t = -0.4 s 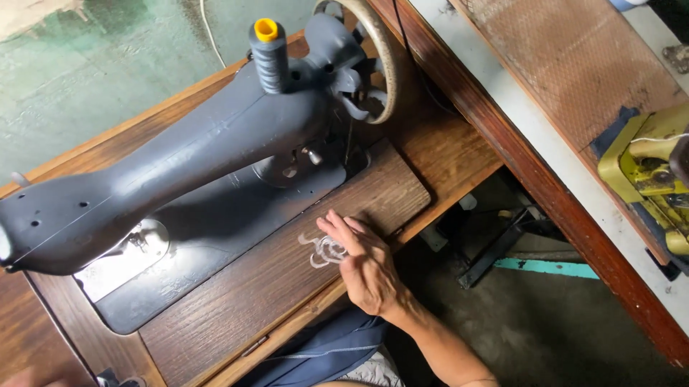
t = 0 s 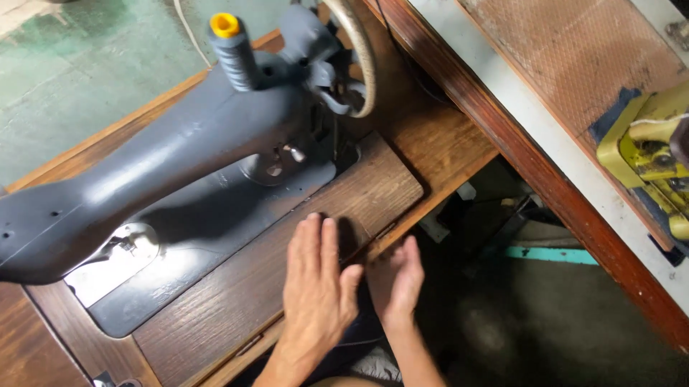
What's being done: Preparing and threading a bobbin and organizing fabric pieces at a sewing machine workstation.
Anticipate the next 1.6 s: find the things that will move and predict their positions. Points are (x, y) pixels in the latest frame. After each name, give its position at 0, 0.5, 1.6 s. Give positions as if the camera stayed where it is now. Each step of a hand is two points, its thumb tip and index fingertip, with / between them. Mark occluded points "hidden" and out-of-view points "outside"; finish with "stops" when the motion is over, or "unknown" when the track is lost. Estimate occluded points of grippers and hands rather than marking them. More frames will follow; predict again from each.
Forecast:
tangle of white thread scraps: (353, 260) (384, 269) hidden
left hand: (358, 269)/(330, 225) (362, 294)/(366, 266) (422, 264)/(430, 242)
right hand: (411, 239)/(391, 223) (393, 241)/(385, 232) (396, 253)/(380, 239)

